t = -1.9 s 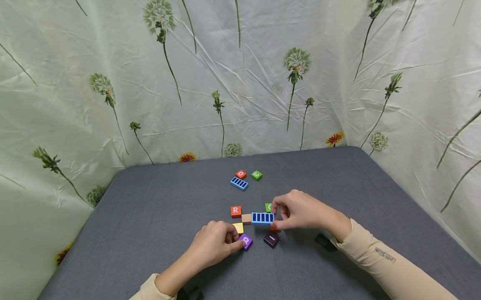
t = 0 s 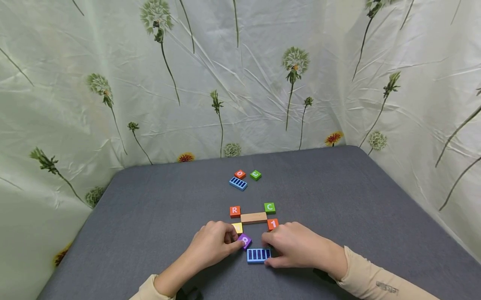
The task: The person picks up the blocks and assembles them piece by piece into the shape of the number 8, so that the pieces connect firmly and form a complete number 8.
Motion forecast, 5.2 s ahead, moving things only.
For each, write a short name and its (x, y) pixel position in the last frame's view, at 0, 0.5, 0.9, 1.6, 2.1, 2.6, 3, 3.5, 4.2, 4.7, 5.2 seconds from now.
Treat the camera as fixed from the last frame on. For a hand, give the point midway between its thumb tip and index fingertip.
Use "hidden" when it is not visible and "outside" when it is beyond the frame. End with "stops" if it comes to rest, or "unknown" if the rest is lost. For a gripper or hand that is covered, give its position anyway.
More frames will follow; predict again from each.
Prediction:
left hand: (238, 247) (238, 247) (238, 247) (238, 247) (238, 247) (238, 247) (237, 247) (238, 247) (237, 247) (233, 237) (224, 198)
right hand: (266, 259) (265, 256) (265, 255) (264, 254) (264, 253) (265, 231) (270, 210) stops

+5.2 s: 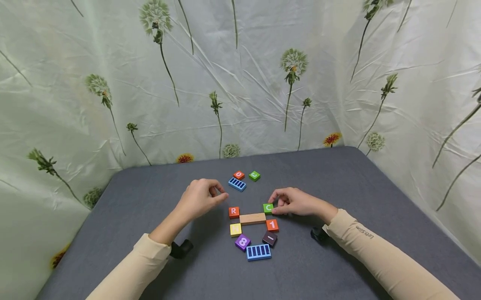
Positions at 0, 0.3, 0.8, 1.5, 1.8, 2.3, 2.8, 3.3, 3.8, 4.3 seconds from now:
red block marked 0: (239, 175) (239, 175) (239, 175) (240, 175) (240, 175) (237, 174) (230, 173) (225, 175) stops
left hand: (224, 199) (222, 184) (227, 174) (235, 173) (238, 174) (235, 174) (228, 173) (223, 175) (219, 178) (222, 180)

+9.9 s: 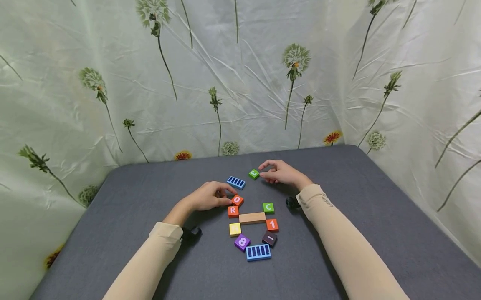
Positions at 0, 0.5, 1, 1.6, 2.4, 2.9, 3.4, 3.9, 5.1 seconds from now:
green block marked 3: (254, 174) (254, 174) (254, 174) (254, 177) (254, 182) (257, 188) (260, 194) (262, 196) (263, 197)
right hand: (258, 173) (254, 173) (252, 174) (253, 176) (253, 181) (256, 188) (260, 194) stops

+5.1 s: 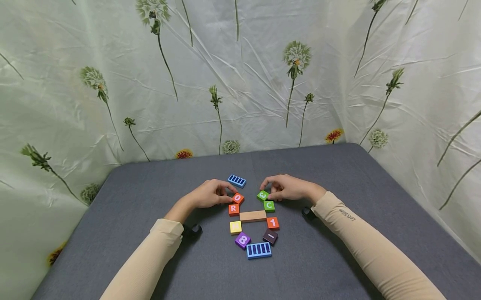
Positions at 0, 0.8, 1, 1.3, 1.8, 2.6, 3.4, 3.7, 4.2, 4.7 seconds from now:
blue striped rectangular block: (237, 181) (237, 181) (237, 181) (237, 181) (237, 181) (236, 180) (243, 180) (246, 184) (248, 187) (247, 188)
right hand: (262, 196) (262, 196) (261, 193) (255, 184) (243, 181) (239, 184) (247, 183) (251, 186) stops

